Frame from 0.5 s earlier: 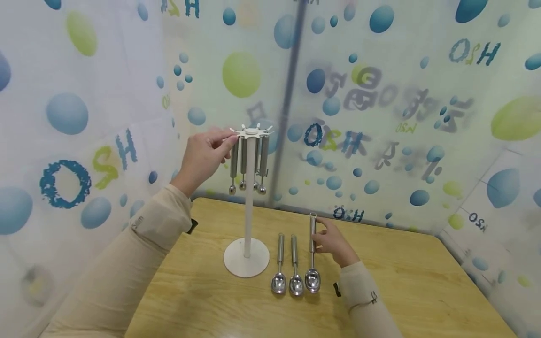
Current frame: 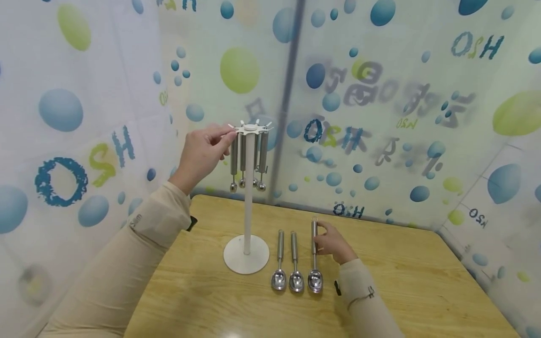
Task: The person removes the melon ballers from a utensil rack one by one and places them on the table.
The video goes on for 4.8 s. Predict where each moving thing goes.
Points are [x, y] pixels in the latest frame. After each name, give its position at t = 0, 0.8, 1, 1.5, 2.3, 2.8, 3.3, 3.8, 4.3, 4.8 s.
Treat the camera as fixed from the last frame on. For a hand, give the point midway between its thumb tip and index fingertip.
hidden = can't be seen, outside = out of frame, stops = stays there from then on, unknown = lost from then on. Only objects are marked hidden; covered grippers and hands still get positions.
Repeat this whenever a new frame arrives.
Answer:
right hand: [311, 231] [308, 242] [308, 244] [307, 246] [305, 244] [307, 244] [306, 229] [296, 204] [271, 176] [262, 154]

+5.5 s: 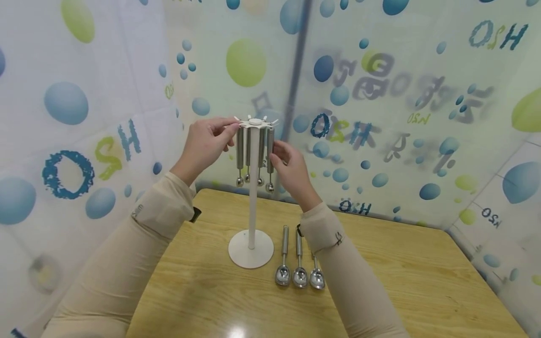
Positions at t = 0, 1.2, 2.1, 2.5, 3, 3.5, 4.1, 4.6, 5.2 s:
steel melon baller: [270, 159] [269, 161] [265, 163] stops
right hand: [266, 147] [265, 149] [261, 153] stops

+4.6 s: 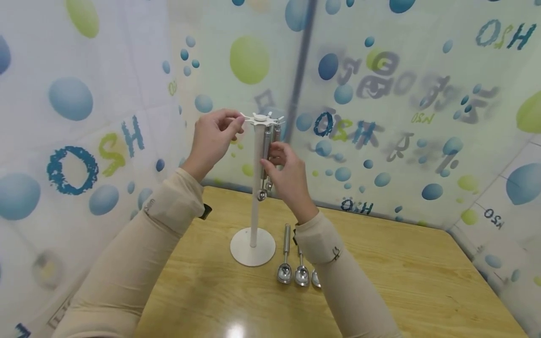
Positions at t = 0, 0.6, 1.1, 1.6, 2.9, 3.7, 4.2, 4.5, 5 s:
steel melon baller: [265, 162] [265, 163] [266, 163] [267, 163] [272, 165] [292, 172] [304, 181] [312, 185] [323, 190]
right hand: [260, 152] [260, 150] [261, 148] [262, 147] [269, 149] [289, 157] [300, 164] [309, 168] [320, 174]

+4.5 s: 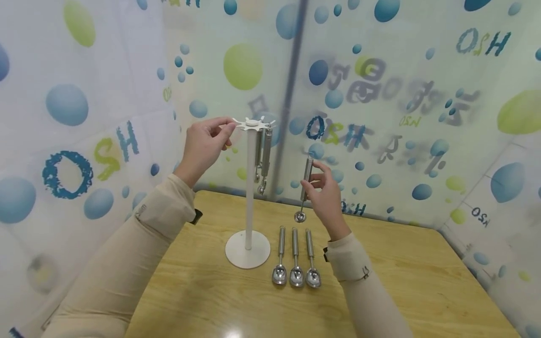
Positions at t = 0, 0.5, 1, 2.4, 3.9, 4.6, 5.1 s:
steel melon baller: [305, 186] [317, 190] [324, 197] [333, 238] [328, 259] stops
right hand: [302, 170] [312, 175] [320, 182] [326, 222] [323, 247] [322, 247] [324, 241]

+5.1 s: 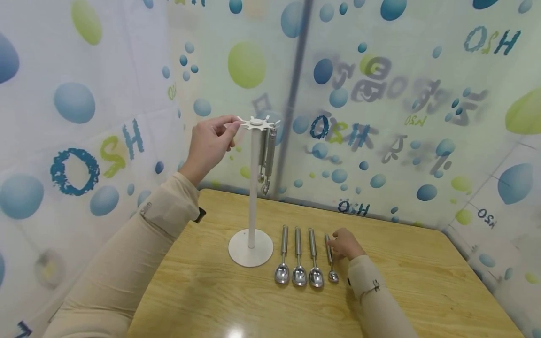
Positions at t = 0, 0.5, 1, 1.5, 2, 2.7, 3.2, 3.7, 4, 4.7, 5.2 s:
steel melon baller: [269, 162] [269, 162] [269, 162] [270, 162] [272, 164] [274, 164] [276, 164] [279, 164] [283, 165] [293, 171] [299, 179]
right hand: [327, 240] [305, 198] [275, 156] [267, 149] [269, 148] [273, 148] [274, 148] [276, 148] [279, 150] [289, 158] [295, 166]

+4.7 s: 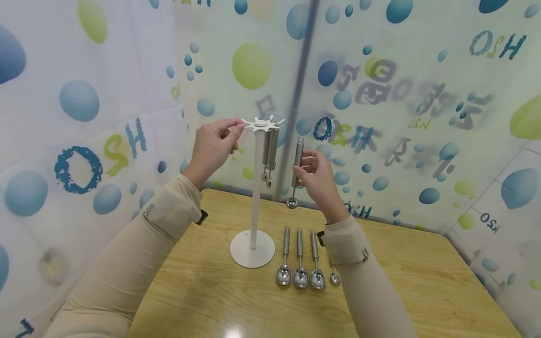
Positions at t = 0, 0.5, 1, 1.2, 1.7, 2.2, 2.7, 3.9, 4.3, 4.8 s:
steel melon baller: [297, 173] [302, 181] [311, 187] [316, 192] [326, 199] [335, 210] [347, 231] [346, 259] stops
right hand: [293, 159] [299, 167] [308, 174] [313, 177] [323, 185] [333, 196] [342, 217] [341, 249] [342, 249] [344, 244]

